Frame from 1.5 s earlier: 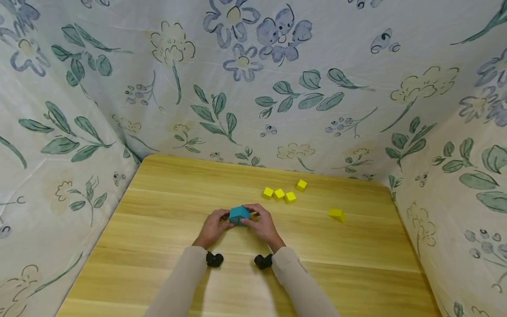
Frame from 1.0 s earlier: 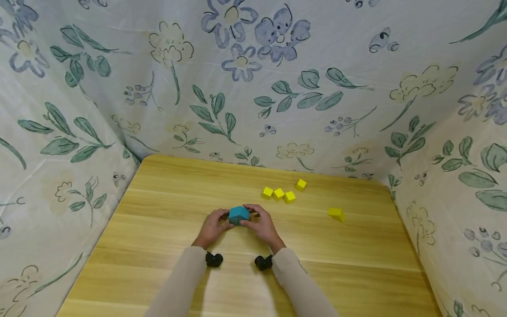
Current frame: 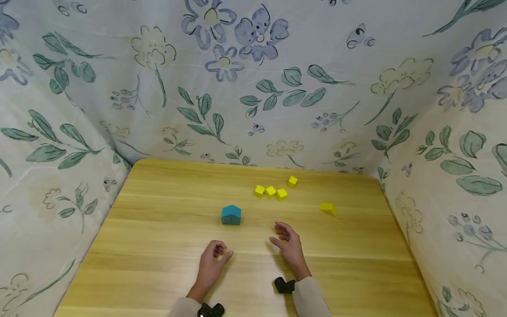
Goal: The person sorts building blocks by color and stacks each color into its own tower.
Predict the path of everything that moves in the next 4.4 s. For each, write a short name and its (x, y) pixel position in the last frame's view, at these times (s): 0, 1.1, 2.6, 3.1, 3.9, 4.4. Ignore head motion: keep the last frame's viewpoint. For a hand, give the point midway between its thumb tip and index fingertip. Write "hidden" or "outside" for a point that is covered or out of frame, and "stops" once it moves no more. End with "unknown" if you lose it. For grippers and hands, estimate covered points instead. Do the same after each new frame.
yellow cube: (282, 194) (282, 194) (281, 201) (274, 214) (256, 231) (256, 232)
left hand: (234, 250) (287, 197) (284, 201) (277, 214) (259, 232) (258, 232)
right hand: (276, 231) (292, 203) (287, 202) (278, 216) (261, 233) (261, 233)

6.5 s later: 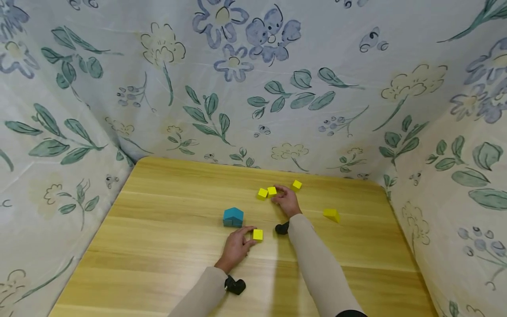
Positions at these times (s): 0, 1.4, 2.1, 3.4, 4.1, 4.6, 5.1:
yellow cube: (272, 191) (276, 199) (273, 220) (269, 236) stops
right hand: (277, 193) (281, 199) (279, 221) (273, 239) (273, 238) (280, 233) (281, 205)

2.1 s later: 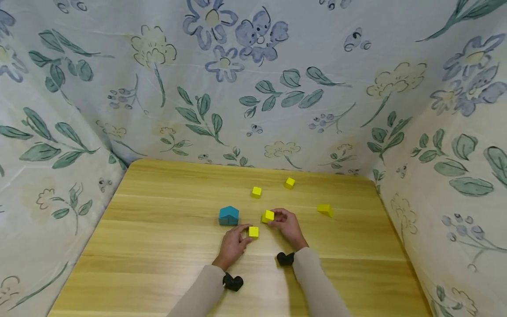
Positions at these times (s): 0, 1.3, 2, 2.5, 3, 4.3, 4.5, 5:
yellow cube: (268, 217) (264, 232) stops
right hand: (273, 218) (268, 235) (268, 235) (274, 229) (275, 202) (260, 194) stops

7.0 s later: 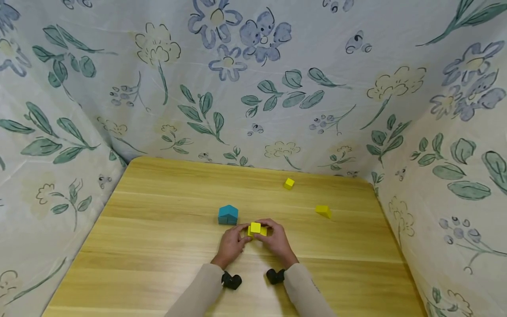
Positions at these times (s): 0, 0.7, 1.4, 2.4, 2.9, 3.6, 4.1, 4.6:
yellow cube: (289, 183) (289, 183) (289, 183) (289, 183) (289, 183) (289, 181) (286, 188) (281, 203)
right hand: (258, 229) (256, 231) (262, 230) (295, 197) (295, 185) (293, 184) (290, 189) (287, 204)

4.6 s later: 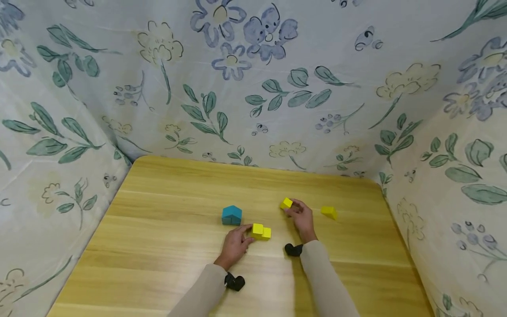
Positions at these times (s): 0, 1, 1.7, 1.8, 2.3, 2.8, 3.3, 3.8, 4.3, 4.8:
yellow cube: (286, 203) (275, 226) (270, 229) stops
right hand: (291, 205) (279, 227) (275, 230) (274, 230) (273, 231) (275, 230) (317, 231) (347, 224) (340, 213) (337, 214)

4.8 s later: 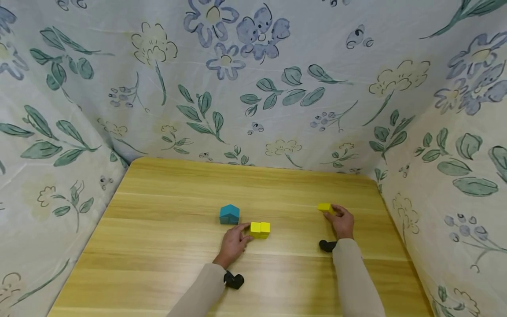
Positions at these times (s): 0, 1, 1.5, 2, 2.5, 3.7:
yellow triangular block: (326, 208) (322, 210) (302, 215) (289, 218) (275, 221) (259, 227)
right hand: (333, 211) (328, 212) (309, 216) (297, 219) (283, 221) (265, 226)

